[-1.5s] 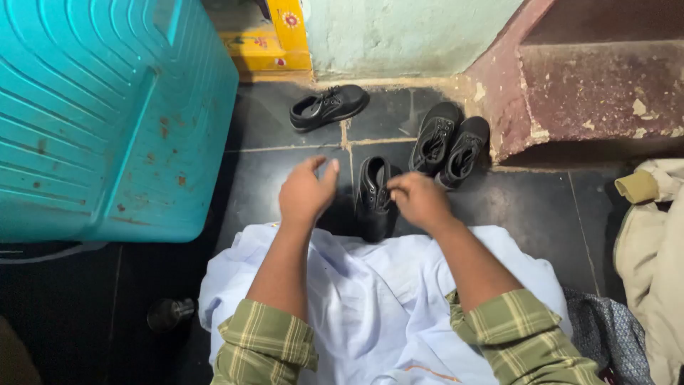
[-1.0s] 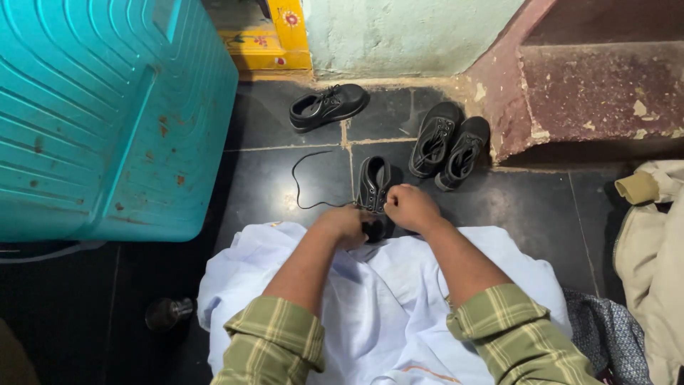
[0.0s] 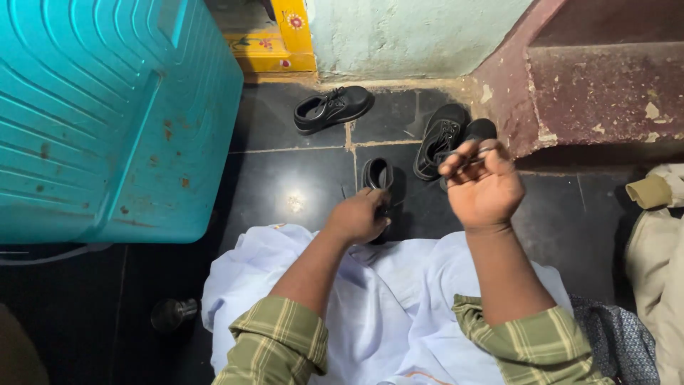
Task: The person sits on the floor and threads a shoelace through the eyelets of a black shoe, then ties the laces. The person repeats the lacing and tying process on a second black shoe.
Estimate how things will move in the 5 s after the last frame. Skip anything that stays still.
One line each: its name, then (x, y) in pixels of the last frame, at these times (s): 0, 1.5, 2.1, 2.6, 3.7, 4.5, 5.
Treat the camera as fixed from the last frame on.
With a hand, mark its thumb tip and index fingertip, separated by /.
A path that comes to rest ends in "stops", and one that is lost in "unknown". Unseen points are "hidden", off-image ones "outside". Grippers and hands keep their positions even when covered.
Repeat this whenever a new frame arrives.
black lace-up shoe: (379, 190) (379, 198) (379, 201) (379, 201) (383, 201) (367, 198) (364, 198)
black shoelace: (417, 186) (407, 192) (400, 173) (381, 178) (413, 201) stops
left hand: (386, 223)/(386, 200) (368, 213)/(356, 202) (393, 177)/(396, 175) (372, 178)/(367, 175) (366, 205)/(380, 176) (353, 192)/(347, 186) (384, 221)/(383, 203)
right hand: (494, 155)/(486, 149) (456, 146)/(452, 139) (415, 167)/(412, 161) (423, 182)/(437, 164) (482, 146)/(472, 138) (459, 145)/(453, 137) (448, 157)/(442, 149)

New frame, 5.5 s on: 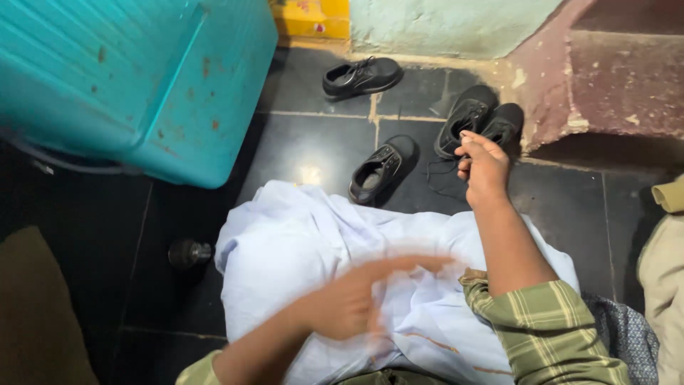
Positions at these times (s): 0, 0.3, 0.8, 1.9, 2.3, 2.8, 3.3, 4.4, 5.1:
black lace-up shoe: (383, 169) (383, 169) (383, 169) (396, 173) (394, 175) (395, 175) (393, 174) (399, 180) (395, 182)
black shoelace: (434, 176) (435, 182) hidden (410, 166) (405, 165) (399, 168) (402, 174) (400, 174) (397, 148)
left hand: (392, 310)/(426, 268) (402, 354)/(443, 317) (361, 226)/(391, 195) (397, 188)/(386, 186) (392, 189)/(377, 172) (399, 192)/(384, 191) (396, 190)/(384, 190) (399, 175)/(396, 168) (387, 146)/(383, 155)
right hand: (467, 140)/(463, 133) (470, 141)/(468, 132) (467, 141)/(463, 133) (414, 162)/(415, 160) (409, 165)/(408, 162) (405, 170)/(401, 168) (401, 181)/(402, 171) (408, 180)/(399, 175) (409, 173)/(405, 154)

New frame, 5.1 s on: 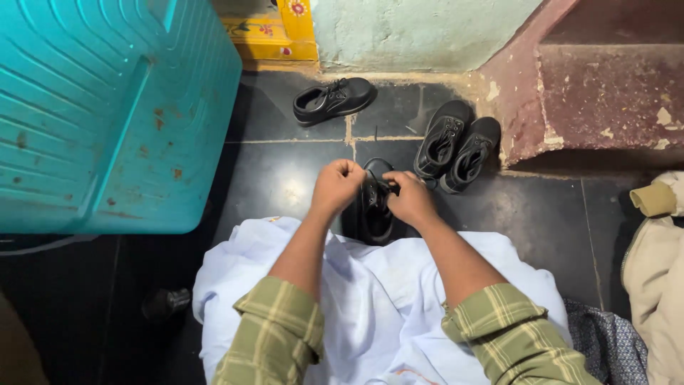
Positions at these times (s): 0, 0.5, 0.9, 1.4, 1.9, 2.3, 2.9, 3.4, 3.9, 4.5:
black lace-up shoe: (376, 205) (374, 213) (381, 201) (379, 198) (375, 196) (375, 193) (381, 191) (371, 205) stops
black shoelace: (374, 171) (377, 173) (388, 183) (382, 189) (367, 187) (367, 187) (376, 186) (380, 182) (359, 183) (350, 186)
left hand: (364, 171)/(361, 179) (374, 181)/(370, 184) (375, 206)/(368, 176) (372, 188)/(366, 189) (361, 192)/(364, 193) (362, 192)/(366, 191) (371, 186)/(367, 189) (353, 171)/(357, 177) (305, 144)/(311, 147) (282, 140)/(287, 137)
right hand: (390, 194)/(385, 174) (382, 184)/(376, 177) (391, 178)/(389, 174) (381, 191)/(382, 189) (373, 193)/(376, 193) (372, 193)/(375, 196) (380, 190)/(381, 189) (404, 177)/(407, 170) (392, 198)/(397, 192) (414, 171)/(416, 173)

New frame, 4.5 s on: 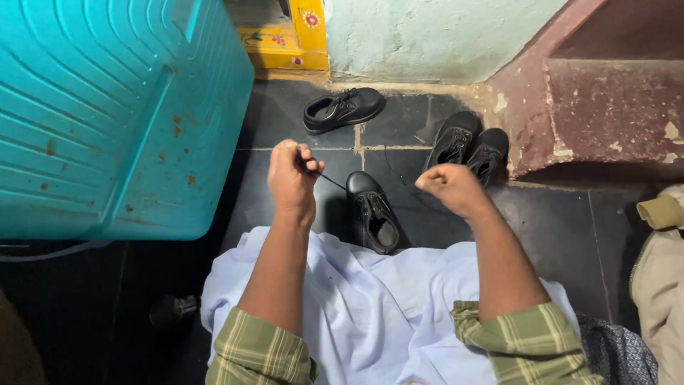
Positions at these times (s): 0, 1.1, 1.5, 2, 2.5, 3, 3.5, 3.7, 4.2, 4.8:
black lace-up shoe: (373, 212) (373, 212) (373, 212) (373, 212) (373, 212) (373, 212) (373, 212) (367, 207) (384, 200) (383, 199)
black shoelace: (358, 194) (417, 176) (416, 175) (409, 179) (408, 178) (412, 178) (352, 188) (360, 193) (382, 186) (381, 179)
left hand: (293, 147)/(297, 145) (379, 164)/(380, 157) (403, 176)/(399, 158) (398, 178)/(396, 170) (397, 178)/(395, 170) (402, 184)/(400, 174) (300, 145)/(305, 144) (329, 165)/(332, 171) (359, 180)/(360, 183) (306, 140)/(287, 138)
right hand: (421, 180)/(422, 182) (448, 179)/(448, 146) (442, 171)/(438, 168) (427, 177)/(421, 172) (429, 176)/(424, 169) (429, 179)/(427, 171) (408, 166)/(407, 164) (379, 209)/(394, 199) (397, 208)/(408, 201) (490, 137)/(491, 128)

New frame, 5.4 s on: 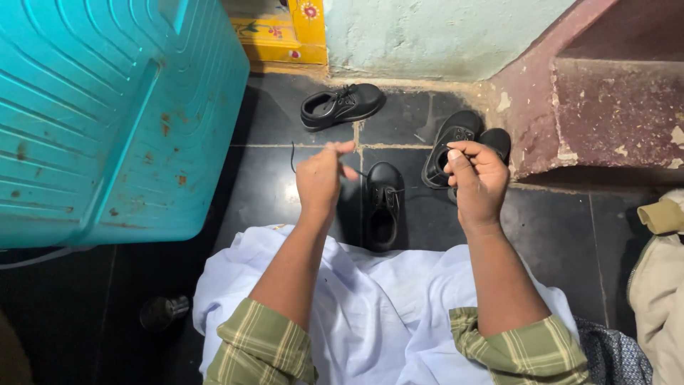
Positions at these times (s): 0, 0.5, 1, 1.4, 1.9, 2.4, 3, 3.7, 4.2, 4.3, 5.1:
black shoelace: (379, 186) (376, 186) (376, 187) (377, 185) (379, 186) (355, 173) (379, 184) stops
left hand: (327, 142)/(350, 151) (302, 155)/(301, 131) (323, 142)/(320, 155) (333, 247)/(333, 222) (341, 157)/(339, 148) (388, 177)/(398, 177) (335, 146)/(334, 137) (367, 191)/(369, 190) (370, 192)/(371, 193) stops
right hand: (452, 152)/(451, 145) (442, 156)/(440, 148) (441, 156)/(438, 149) (437, 158)/(435, 150) (407, 171)/(407, 163) (391, 181)/(387, 167) (413, 177)/(413, 169) (385, 210)/(389, 202) stops

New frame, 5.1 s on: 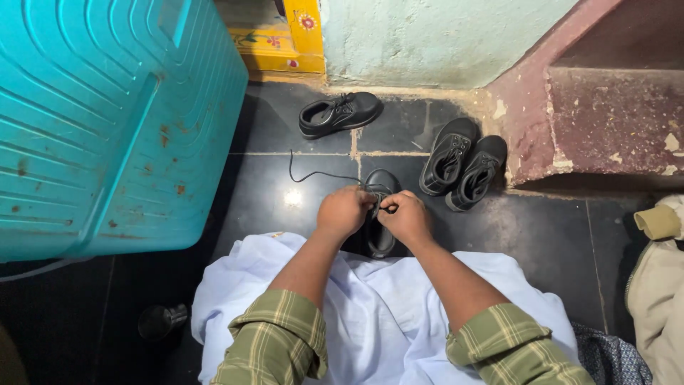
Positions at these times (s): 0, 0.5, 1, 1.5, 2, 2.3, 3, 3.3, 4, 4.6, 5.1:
black shoelace: (376, 192) (377, 194) (374, 196) (375, 199) (381, 200) (383, 201) (388, 202) (389, 201) (342, 183) (377, 194) (381, 201)
left hand: (367, 203)/(372, 200) (369, 203)/(372, 203) (361, 204)/(366, 194) (374, 234)/(357, 226) (376, 234)/(358, 232) (375, 233)/(358, 230) (377, 231)/(359, 232) (379, 225)/(361, 230) (401, 197)/(410, 192) (375, 198)/(375, 196) (384, 215)/(381, 212)
right hand: (380, 214)/(383, 207) (380, 211)/(383, 204) (381, 215)/(386, 214) (406, 222)/(414, 221) (454, 182)/(452, 183) (503, 175)/(496, 174) (526, 201)/(515, 203) (511, 208)/(502, 208) (408, 197)/(410, 192) (393, 227)/(402, 220) (398, 217)/(395, 215)

